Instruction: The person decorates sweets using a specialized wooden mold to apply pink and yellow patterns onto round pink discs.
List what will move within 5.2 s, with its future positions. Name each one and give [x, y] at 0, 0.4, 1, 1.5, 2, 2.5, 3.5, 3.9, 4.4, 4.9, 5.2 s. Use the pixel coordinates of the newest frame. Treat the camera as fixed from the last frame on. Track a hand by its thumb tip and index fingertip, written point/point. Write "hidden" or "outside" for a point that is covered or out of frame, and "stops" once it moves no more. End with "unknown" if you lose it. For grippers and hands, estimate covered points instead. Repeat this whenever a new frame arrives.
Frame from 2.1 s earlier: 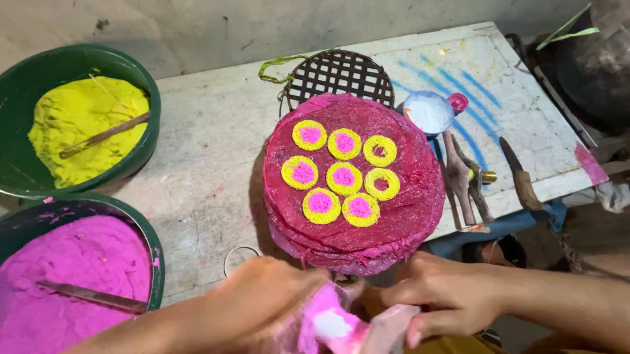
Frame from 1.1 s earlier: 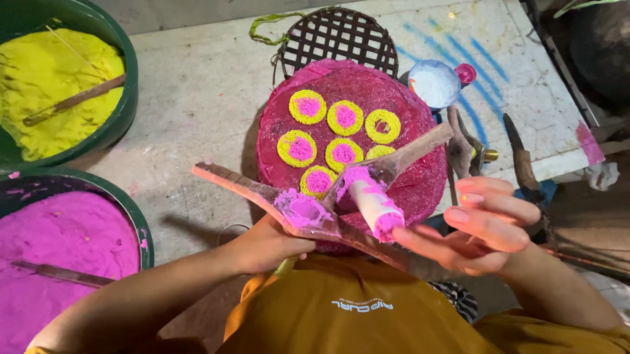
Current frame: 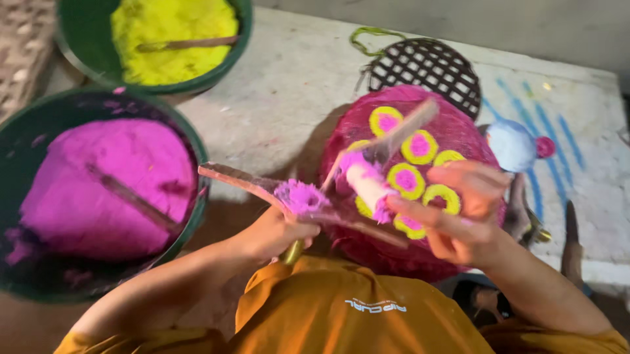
wooden press with brass nozzle and pink dough: [330, 192] [149, 137] [38, 142] [110, 186] [97, 185] [89, 196] [117, 231] [124, 222] [121, 221] [126, 220] [127, 218]
thin wooden skewer: hidden hidden hidden hidden outside [190, 23] [74, 322] [86, 301] [91, 294] [88, 296] [76, 306]
left hand: [320, 229]/[332, 218] [170, 171]/[210, 140] [60, 175]/[96, 141] [137, 201]/[123, 179] [84, 185]/[56, 169] [100, 191]/[45, 178] [117, 226]/[87, 223] [123, 219]/[101, 217] [122, 215]/[100, 216] [124, 216]/[103, 214] [130, 217]/[104, 216]
right hand: [427, 204]/[394, 202] [275, 196]/[291, 187] [182, 221]/[160, 225] [204, 30]/[202, 11] outside [239, 72]/[240, 77] [134, 300]/[124, 304] [136, 284]/[128, 287] [138, 281]/[128, 283] [136, 282]/[125, 284] [131, 289]/[123, 293]

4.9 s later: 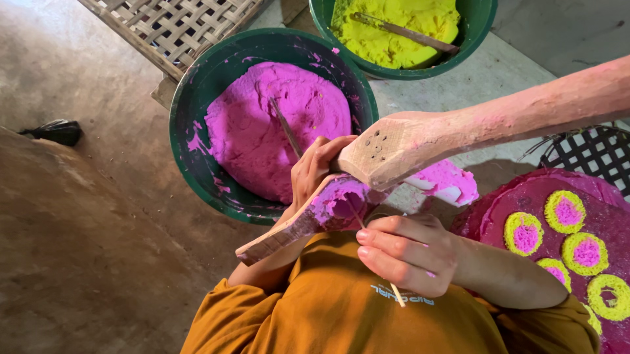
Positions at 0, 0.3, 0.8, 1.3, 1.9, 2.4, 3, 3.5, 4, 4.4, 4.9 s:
wooden press with brass nozzle and pink dough: [361, 181] [364, 181] [357, 172] [358, 176] [361, 176] [377, 176] [367, 176] stops
thin wooden skewer: [377, 253] [368, 255] [389, 269] [375, 248] [374, 246] [404, 278] [385, 250] [389, 242] [391, 234] stops
left hand: [359, 175]/[349, 166] [363, 179]/[351, 169] [354, 164]/[343, 135] [351, 166]/[344, 138] [359, 168]/[353, 141] [364, 171]/[361, 136] [369, 172]/[362, 154] [369, 174]/[359, 154] [369, 171]/[359, 158] [365, 164]/[353, 148] [370, 169]/[356, 158]
right hand: [362, 244]/[369, 246] [359, 249]/[363, 252] [374, 264]/[385, 271] [365, 244]/[373, 247] [363, 243]/[368, 240] [393, 275]/[411, 288] [373, 245]/[384, 246] [382, 233]/[388, 234] [381, 221]/[381, 213] stops

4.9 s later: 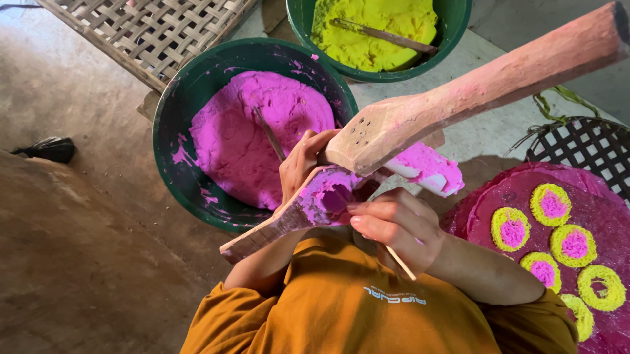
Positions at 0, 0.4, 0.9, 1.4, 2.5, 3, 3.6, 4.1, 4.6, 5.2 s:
wooden press with brass nozzle and pink dough: [348, 172] [347, 172] [348, 172] [351, 173] [145, 167] [170, 151] [127, 125] [269, 139] [229, 94] [256, 115]
thin wooden skewer: [378, 236] [380, 246] [377, 243] [378, 241] [390, 44] stops
wooden spatula with pink dough: [269, 135] [269, 135] [269, 135] [269, 135] [296, 157] [279, 147] [255, 133] [352, 134] [307, 162] [338, 138]
left hand: [353, 169]/[338, 159] [351, 168]/[337, 160] [354, 169]/[339, 162] [354, 174]/[342, 160] [189, 177]/[180, 165] [206, 158]/[208, 150] [155, 135]/[131, 123] [278, 149]/[280, 130] [244, 103]/[225, 86] [259, 117]/[227, 79]
right hand: [365, 221]/[358, 214] [359, 224]/[359, 219] [360, 224]/[359, 216] [359, 224]/[359, 219] [283, 159]/[293, 132] [303, 85]/[300, 80] [288, 139]/[263, 133] [302, 166]/[296, 156] [315, 170]/[296, 142] [351, 153]/[334, 141]

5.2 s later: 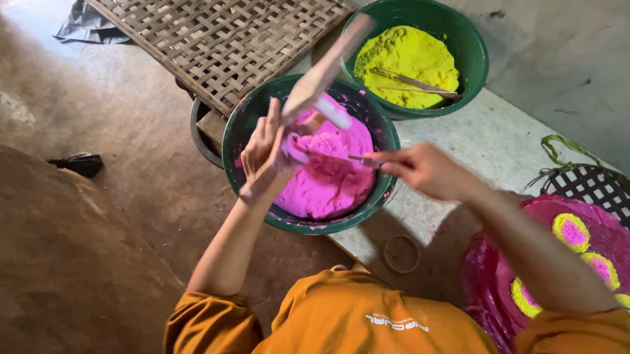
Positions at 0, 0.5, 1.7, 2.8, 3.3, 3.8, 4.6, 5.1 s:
wooden press with brass nozzle and pink dough: [297, 133] [300, 157] [269, 120] [455, 200] outside outside outside outside
wooden spatula with pink dough: [364, 160] [416, 166] [330, 137] [329, 157] stops
dark pink mesh sheet with yellow and pink sweets: [566, 275] [566, 275] [566, 275] [566, 275] [566, 275] [566, 275] [546, 275] [612, 282]
stack of round pink mesh sheets: [556, 280] [556, 280] [556, 280] [556, 280] [556, 280] [556, 280] [541, 292] [589, 290]
left hand: [300, 134]/[277, 100] [314, 174]/[305, 145] [287, 122]/[272, 105] [424, 245]/[440, 222] [592, 348]/[627, 333] [608, 311]/outside [504, 216]/[503, 190] outside
right hand: [381, 172]/[365, 161] [389, 181]/[383, 172] [339, 155]/[317, 120] [576, 159]/[565, 98] outside outside outside outside

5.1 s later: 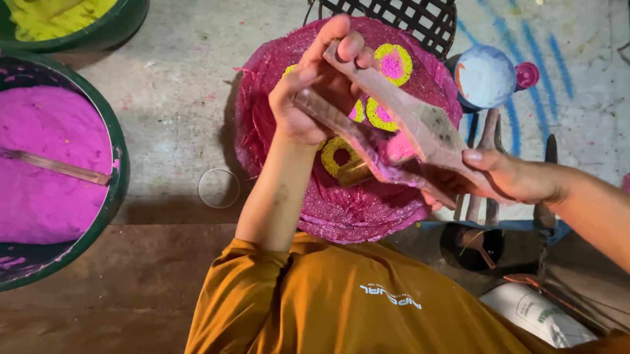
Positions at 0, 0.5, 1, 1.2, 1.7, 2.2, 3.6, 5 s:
wooden press with brass nozzle and pink dough: [408, 143] [389, 127] [391, 128] [430, 130] [430, 131] [440, 132] [554, 143] [554, 143]
dark pink mesh sheet with yellow and pink sweets: [349, 116] [349, 116] [349, 116] [349, 116] [349, 116] [349, 116] [349, 116] [599, 31]
left hand: [299, 68]/[341, 20] [283, 58]/[306, 49] [297, 47]/[321, 39] [334, 59]/[360, 40] [347, 43]/[368, 47] [364, 71]/[389, 86] [269, 122]/[255, 98] outside
right hand: [463, 151]/[417, 175] [432, 142]/[415, 179] [438, 147]/[418, 162] [504, 150]/[447, 160] [470, 148]/[455, 186] [491, 156]/[448, 177] [502, 144]/[514, 134] outside

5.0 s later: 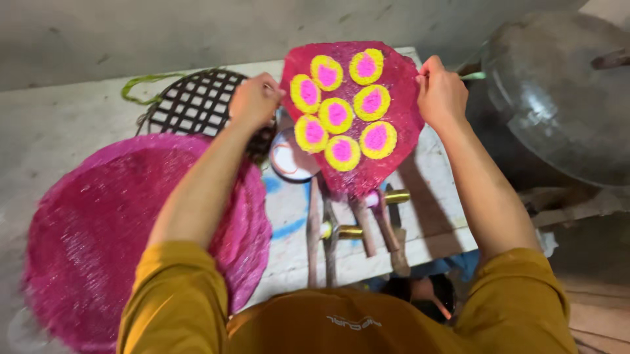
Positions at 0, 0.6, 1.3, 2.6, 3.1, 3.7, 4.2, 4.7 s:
dark pink mesh sheet with yellow and pink sweets: [345, 115] [375, 84] [348, 117] stops
stack of round pink mesh sheets: [143, 241] [143, 241] [131, 255] [25, 313] stops
thin white ring: [28, 329] hidden hidden outside outside stops
wooden press with brass nozzle and yellow dough: [325, 232] [325, 232] [325, 232] [348, 213] [271, 222] [88, 311] [64, 283] [80, 263]
left hand: [283, 91]/[276, 93] [319, 74]/[309, 64] [15, 299]/[2, 289] [77, 344]/[74, 324] [106, 289]/[62, 263] outside outside outside
right hand: [417, 78]/[424, 74] [417, 59]/[420, 41] [309, 213]/[316, 185] [358, 246]/[370, 241] [302, 269]/[309, 254] [196, 278]/[214, 311] [102, 268]/[173, 281] [108, 253]/[165, 251]

